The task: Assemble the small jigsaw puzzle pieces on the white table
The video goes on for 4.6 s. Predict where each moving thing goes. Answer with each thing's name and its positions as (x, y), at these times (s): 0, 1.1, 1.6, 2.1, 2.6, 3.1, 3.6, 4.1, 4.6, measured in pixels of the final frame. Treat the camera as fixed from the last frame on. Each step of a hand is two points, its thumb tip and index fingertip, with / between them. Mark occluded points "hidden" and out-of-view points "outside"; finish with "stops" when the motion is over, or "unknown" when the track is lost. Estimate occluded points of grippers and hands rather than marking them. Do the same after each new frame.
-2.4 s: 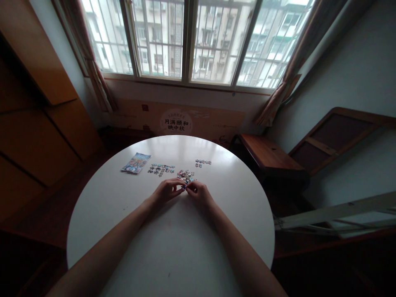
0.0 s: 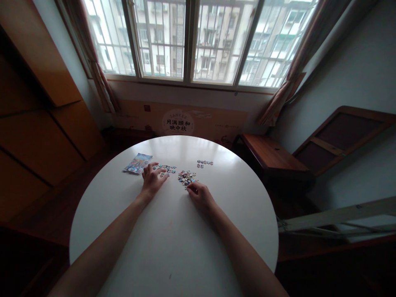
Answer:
left hand: (166, 174)/(166, 171) (181, 189)/(184, 187) stops
right hand: (189, 190)/(186, 191) (195, 183)/(192, 179) (194, 183)/(193, 179) (196, 182)/(195, 181) (197, 180)/(197, 182) (193, 184)/(194, 181) (194, 185)/(194, 183) stops

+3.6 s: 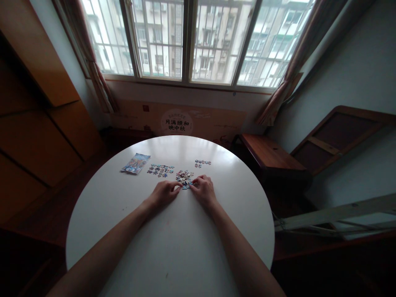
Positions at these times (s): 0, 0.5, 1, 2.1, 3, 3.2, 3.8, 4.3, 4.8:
right hand: (192, 185)/(193, 183) (191, 187)/(192, 184) (191, 185)/(192, 186) (187, 186)/(186, 185) (188, 186)/(186, 186) (187, 187)/(185, 188) stops

